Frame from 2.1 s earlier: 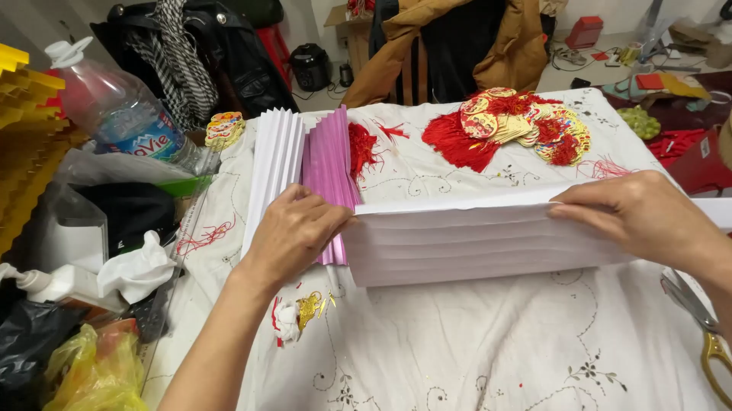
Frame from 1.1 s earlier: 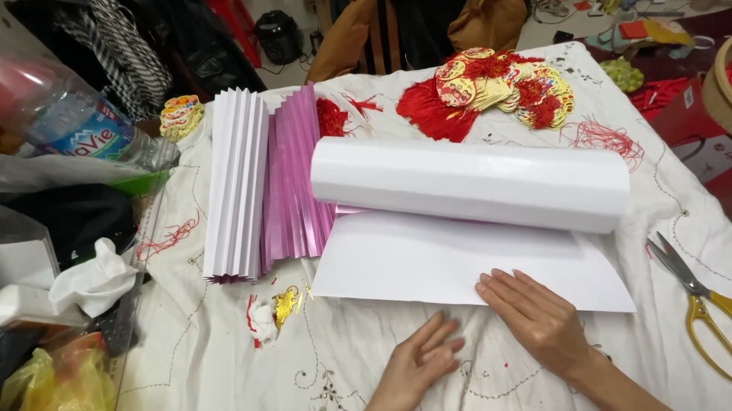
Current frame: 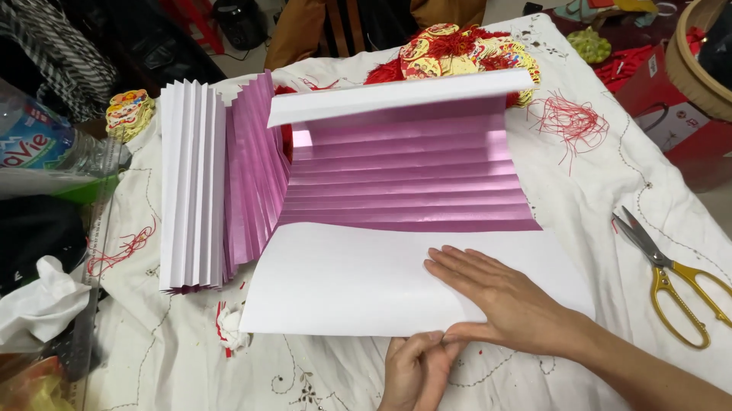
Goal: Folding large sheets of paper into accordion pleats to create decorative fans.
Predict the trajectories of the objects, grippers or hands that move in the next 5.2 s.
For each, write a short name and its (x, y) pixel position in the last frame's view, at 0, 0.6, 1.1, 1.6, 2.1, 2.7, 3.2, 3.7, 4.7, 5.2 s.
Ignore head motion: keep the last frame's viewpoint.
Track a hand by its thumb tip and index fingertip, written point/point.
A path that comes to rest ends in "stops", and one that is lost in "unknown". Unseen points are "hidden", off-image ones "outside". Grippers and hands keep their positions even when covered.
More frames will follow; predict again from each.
large white and pink creased paper sheet: (412, 217) (422, 227) (424, 226) (426, 203) (433, 194) (428, 205) (426, 222) (428, 217) (424, 227) (427, 223)
left hand: (440, 334)/(419, 364) (442, 336)/(426, 364) (442, 337)/(430, 282) (442, 297)/(448, 270) (433, 261)/(429, 248) (430, 256)/(429, 246) (462, 274)/(470, 237) (449, 270)/(461, 243) (482, 264)/(488, 239) (487, 265)/(493, 257)
right hand: (444, 337)/(426, 263) (445, 330)/(434, 282) (442, 329)/(434, 292) (450, 283)/(441, 262) (452, 260)/(456, 248) (523, 260)/(517, 211) (508, 261)/(512, 232) (582, 263)/(582, 228) (576, 240)/(577, 239) (563, 247)/(575, 249)

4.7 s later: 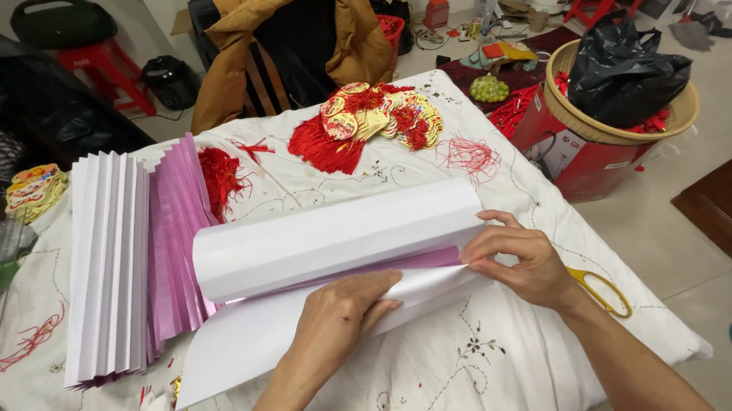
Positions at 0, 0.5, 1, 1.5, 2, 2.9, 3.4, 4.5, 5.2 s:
large white and pink creased paper sheet: (337, 274) (338, 270) (343, 272) (344, 279) (350, 272) (362, 281) (355, 270) (344, 275) (344, 283)
left hand: (394, 301)/(397, 277) (398, 301)/(404, 293) (389, 301)/(380, 307) (386, 299)/(379, 309) (395, 295)/(375, 311) (339, 346)/(306, 341) (316, 373)/(289, 320) (281, 381)/(255, 351) (263, 377)/(251, 357)
right hand: (467, 267)/(467, 266) (453, 276)/(462, 276) (435, 284)/(448, 287) (444, 278)/(448, 270) (516, 253)/(510, 222) (365, 333)/(375, 328) (355, 331)/(365, 327) (308, 353)/(301, 336) (284, 357)/(277, 347)

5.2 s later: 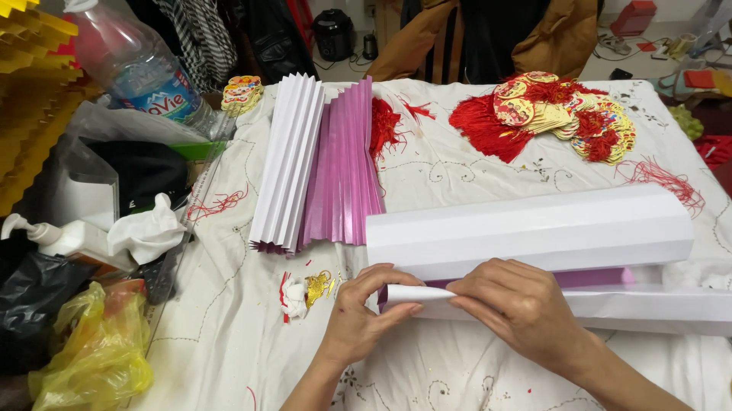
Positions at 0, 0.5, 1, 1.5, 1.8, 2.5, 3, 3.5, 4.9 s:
large white and pink creased paper sheet: (538, 257) (536, 262) (535, 263) (520, 256) (522, 249) (571, 221) (533, 229) (509, 241) (536, 226)
left hand: (424, 307)/(418, 286) (426, 298)/(411, 261) (418, 292)/(395, 236) (398, 272)/(398, 234) (481, 278)/(476, 273) (383, 257)/(389, 252) (512, 301)/(509, 280) (497, 344)/(470, 365) (521, 342)/(525, 319)
right hand: (453, 298)/(450, 287) (430, 293)/(437, 292) (410, 286)/(418, 291) (517, 281)/(513, 273) (514, 280)/(507, 270) (661, 288)/(641, 264) (581, 335)/(556, 304) (516, 361)/(509, 285) (539, 309)/(531, 279)

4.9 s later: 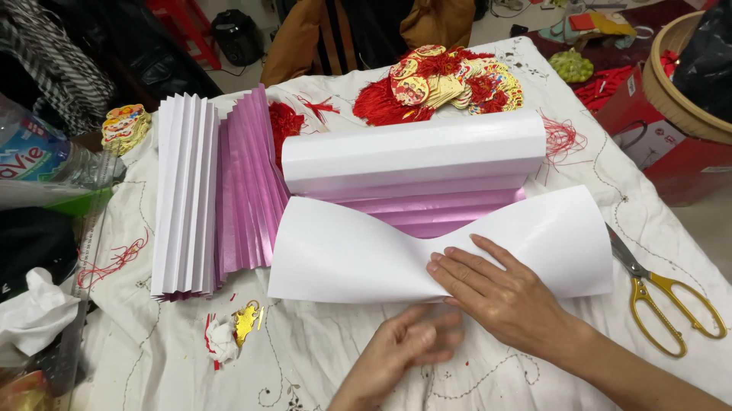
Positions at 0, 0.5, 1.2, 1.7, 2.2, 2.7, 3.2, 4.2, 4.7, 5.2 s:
large white and pink creased paper sheet: (426, 211) (430, 220) (424, 231) (424, 230) (423, 229) (420, 234) (417, 231) (438, 232) (445, 245) (441, 246)
left hand: (433, 330)/(443, 300) (404, 267)/(417, 275) (446, 283)/(450, 253) (437, 277)/(451, 257) (462, 276)/(469, 261) (443, 269)/(453, 269) (455, 264)/(452, 268) (439, 280)/(451, 281) (387, 319)/(372, 274) (388, 305)/(368, 287)
right hand: (445, 292)/(430, 266) (444, 277)/(454, 268) (471, 281)/(470, 242) (512, 274)/(508, 241) (515, 280)/(510, 251) (553, 261)/(560, 260) (524, 252)/(532, 251) (603, 249)/(608, 214) (466, 311)/(460, 275) (427, 304)/(424, 292)

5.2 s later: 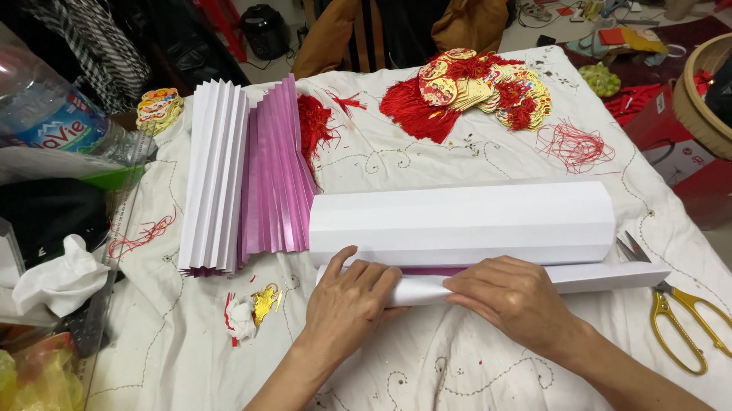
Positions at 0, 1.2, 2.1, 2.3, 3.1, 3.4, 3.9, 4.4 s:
large white and pink creased paper sheet: (467, 242) (484, 195) (434, 238) (432, 221) (450, 236) (451, 236) (452, 230) (460, 234)
left hand: (409, 296)/(390, 277) (335, 309)/(338, 306) (451, 320)/(431, 349) (442, 318)/(416, 346) (457, 328)/(446, 352) (459, 328)/(453, 318) (461, 323)/(455, 286) (458, 315)/(458, 263)
right hand: (450, 297)/(448, 285) (504, 232)/(476, 229) (467, 333)/(445, 260) (465, 325)/(442, 257) (460, 326)/(452, 277) (462, 323)/(454, 278) (463, 318)/(456, 283) (468, 298)/(462, 266)

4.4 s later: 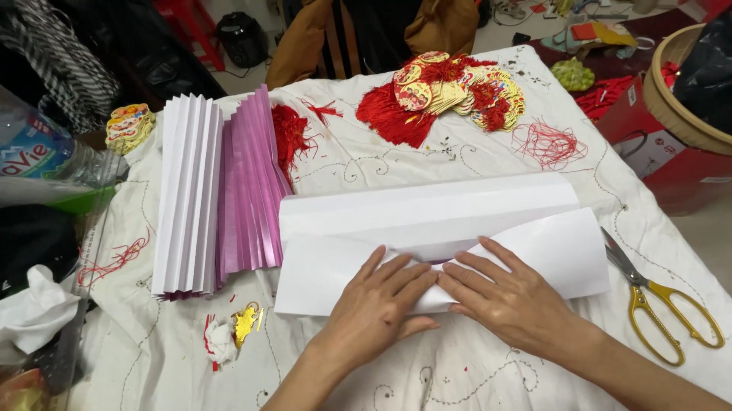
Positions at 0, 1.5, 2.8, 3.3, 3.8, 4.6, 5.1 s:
large white and pink creased paper sheet: (435, 242) (426, 254) (424, 244) (419, 243) (435, 244) stops
left hand: (437, 325)/(434, 273) (448, 287)/(457, 254) (455, 270)/(430, 278) (443, 267)/(436, 274) (475, 282)/(453, 283) (389, 305)/(367, 290) (386, 290)/(376, 297)
right hand: (446, 306)/(439, 275) (530, 290)/(526, 240) (580, 254)/(570, 251) (526, 263)/(530, 255) (502, 280)/(493, 264) (416, 299)/(414, 292) (450, 286)/(442, 277)

